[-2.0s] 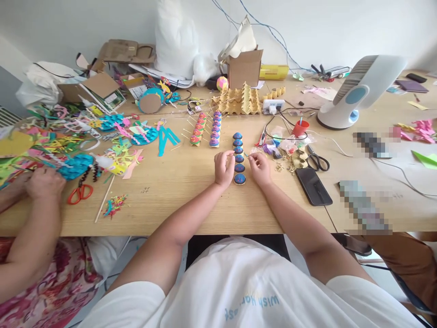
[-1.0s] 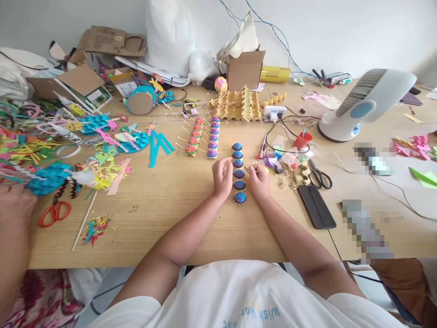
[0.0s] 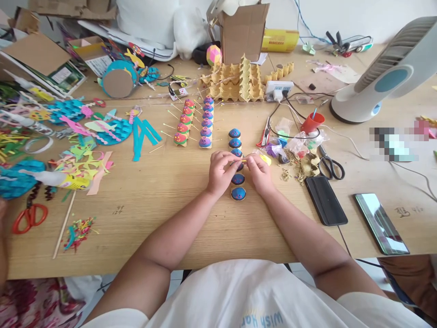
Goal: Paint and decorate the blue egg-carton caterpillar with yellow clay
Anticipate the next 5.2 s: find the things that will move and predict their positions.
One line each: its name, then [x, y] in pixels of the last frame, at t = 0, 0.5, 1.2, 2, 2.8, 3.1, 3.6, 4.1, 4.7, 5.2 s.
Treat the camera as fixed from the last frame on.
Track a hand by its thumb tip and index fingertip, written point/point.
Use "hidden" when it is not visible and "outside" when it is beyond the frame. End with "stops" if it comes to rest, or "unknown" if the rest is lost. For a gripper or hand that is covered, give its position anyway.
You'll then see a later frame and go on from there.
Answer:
left hand: [241, 160]/[240, 160] [234, 158]/[236, 155] [230, 154]/[232, 155] [242, 161]/[242, 161] [231, 157]/[239, 161] [233, 156]/[241, 162] [241, 160]/[240, 162] [239, 159]/[238, 165] [227, 154]/[237, 163] [236, 158]/[237, 160]
right hand: [247, 158]/[241, 166] [243, 160]/[243, 162] [244, 158]/[241, 163] [246, 158]/[242, 170] [247, 157]/[246, 167] [248, 156]/[245, 169] [251, 156]/[243, 162] [238, 164]/[236, 161] [247, 157]/[249, 171] [243, 160]/[245, 163]

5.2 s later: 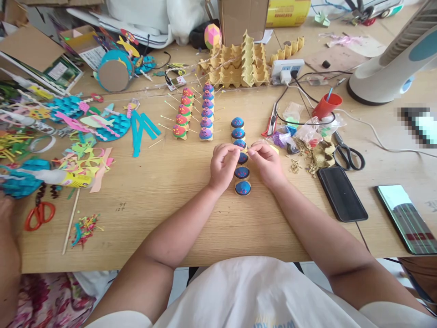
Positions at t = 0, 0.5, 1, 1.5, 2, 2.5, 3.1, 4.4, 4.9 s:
right hand: [248, 151]/[249, 154] [253, 147]/[247, 159] [241, 158]/[237, 149] [247, 152]/[243, 160] [260, 145]/[242, 151] [246, 155]/[241, 148] [255, 147]/[251, 161] [252, 147]/[251, 158] [257, 144]/[253, 164]

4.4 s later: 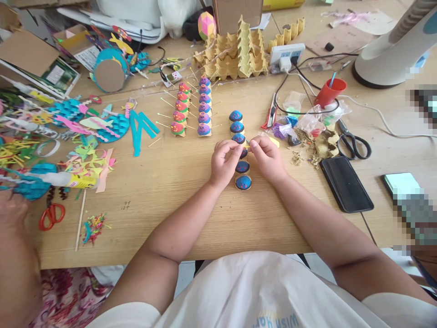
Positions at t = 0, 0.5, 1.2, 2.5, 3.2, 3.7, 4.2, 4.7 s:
small blue-green pointed tool: hidden [250, 142] [257, 155] hidden hidden hidden hidden hidden
left hand: [243, 144]/[242, 152] [234, 142]/[242, 152] [247, 148]/[246, 147] [244, 146]/[242, 141] [242, 145]/[242, 145] [239, 142]/[243, 144] [242, 144]/[242, 146] [236, 141]/[236, 148]
right hand: [250, 140]/[250, 152] [255, 137]/[253, 157] [264, 133]/[252, 155] [247, 144]/[250, 149] [246, 144]/[246, 148] [250, 140]/[247, 154] [262, 133]/[248, 153] [241, 150]/[244, 146]

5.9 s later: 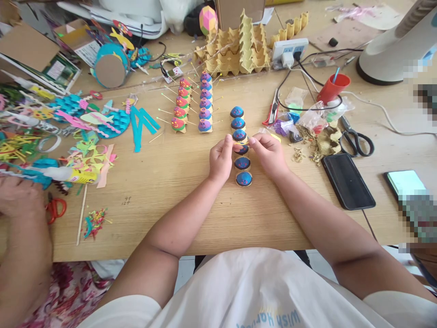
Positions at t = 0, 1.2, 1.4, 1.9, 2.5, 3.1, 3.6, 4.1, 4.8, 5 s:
left hand: [228, 133]/[240, 148] [243, 138]/[242, 147] [243, 139]/[241, 141] [241, 137]/[239, 137] [237, 133]/[234, 136] [242, 136]/[240, 138] [244, 139]/[243, 139] [245, 141]/[243, 139] [239, 137]/[244, 141] [239, 137]/[244, 137]
right hand: [248, 138]/[248, 148] [253, 135]/[251, 147] [251, 136]/[251, 144] [252, 135]/[250, 143] [239, 144]/[243, 143] [251, 135]/[251, 140] [250, 135]/[252, 139] [248, 139]/[252, 141] stops

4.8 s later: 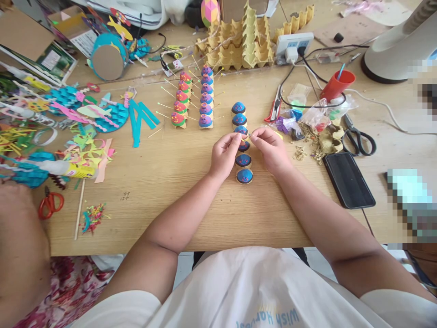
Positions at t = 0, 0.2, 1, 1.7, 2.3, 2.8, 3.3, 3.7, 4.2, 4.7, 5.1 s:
thin yellow clay strip: [246, 138] [246, 137] [247, 137] [246, 143] [243, 154] stops
left hand: [241, 132]/[245, 137] [241, 133]/[246, 133] [244, 134]/[241, 133] [246, 141]/[246, 139] [241, 147]/[247, 146] [242, 146]/[246, 144] [235, 136]/[229, 157] [237, 137]/[236, 154] stops
right hand: [247, 136]/[252, 139] [247, 136]/[252, 138] [247, 133]/[253, 138] [241, 143]/[248, 147] [241, 150]/[249, 152] [239, 150]/[248, 152] stops

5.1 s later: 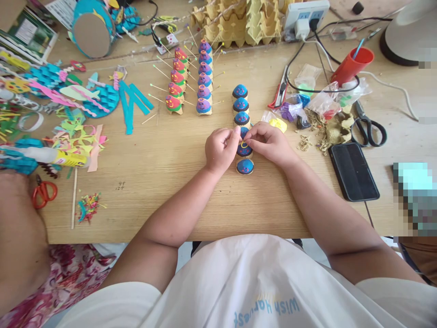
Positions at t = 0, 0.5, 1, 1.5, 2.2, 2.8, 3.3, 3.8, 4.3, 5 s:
left hand: [241, 125]/[239, 143] [241, 124]/[240, 143] [242, 125]/[240, 144] [244, 127]/[237, 147] [243, 127]/[235, 148] [243, 127]/[240, 144] [244, 126]/[240, 145] [244, 126]/[241, 143] [244, 133]/[243, 136] [237, 126]/[238, 134]
right hand: [242, 142]/[246, 142] [244, 136]/[250, 141] [245, 135]/[248, 143] [242, 136]/[248, 144] [242, 141]/[247, 143] [251, 134]/[248, 145] [248, 137]/[247, 149] [249, 135]/[248, 148] stops

